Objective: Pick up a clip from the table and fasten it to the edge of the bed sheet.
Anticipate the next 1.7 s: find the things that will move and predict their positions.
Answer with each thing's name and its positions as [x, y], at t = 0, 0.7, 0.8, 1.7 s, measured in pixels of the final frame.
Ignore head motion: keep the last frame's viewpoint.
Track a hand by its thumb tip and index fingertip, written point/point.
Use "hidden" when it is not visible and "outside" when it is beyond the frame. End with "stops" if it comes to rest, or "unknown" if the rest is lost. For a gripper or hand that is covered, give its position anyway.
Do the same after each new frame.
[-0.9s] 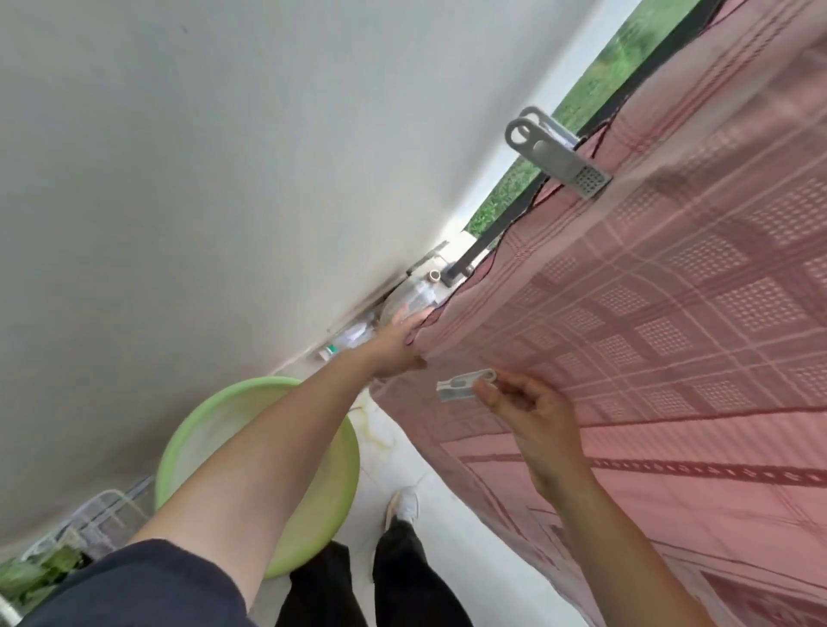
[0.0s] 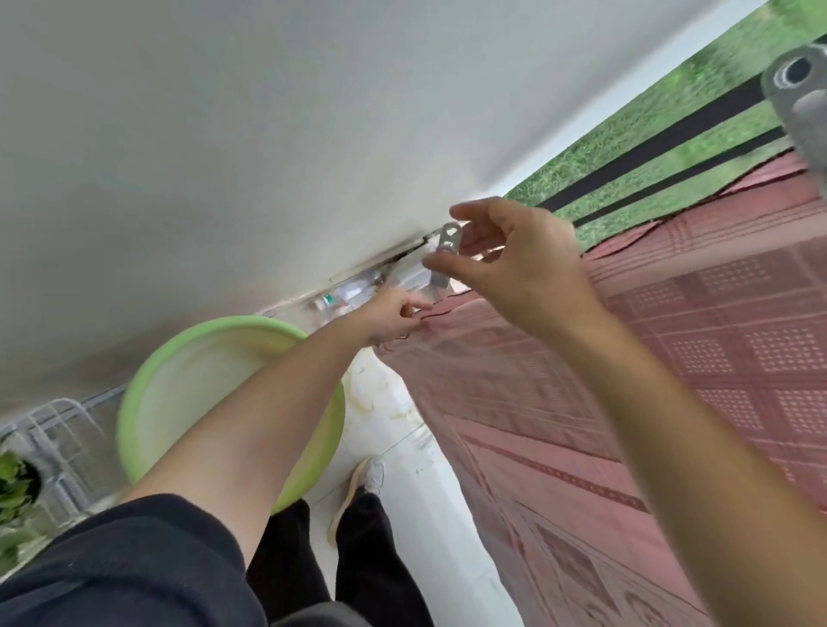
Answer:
small grey clip: [446, 255] [430, 247] [429, 250] [425, 295]
pink patterned bed sheet: [620, 414] [561, 409] [558, 410] [536, 413]
left hand: [423, 326]/[433, 322] [428, 321]/[446, 311] [426, 318]/[437, 319] [413, 309]/[403, 326]
right hand: [424, 256]/[450, 214] [412, 222]/[438, 227] [410, 227]/[435, 229] [409, 282]/[421, 272]

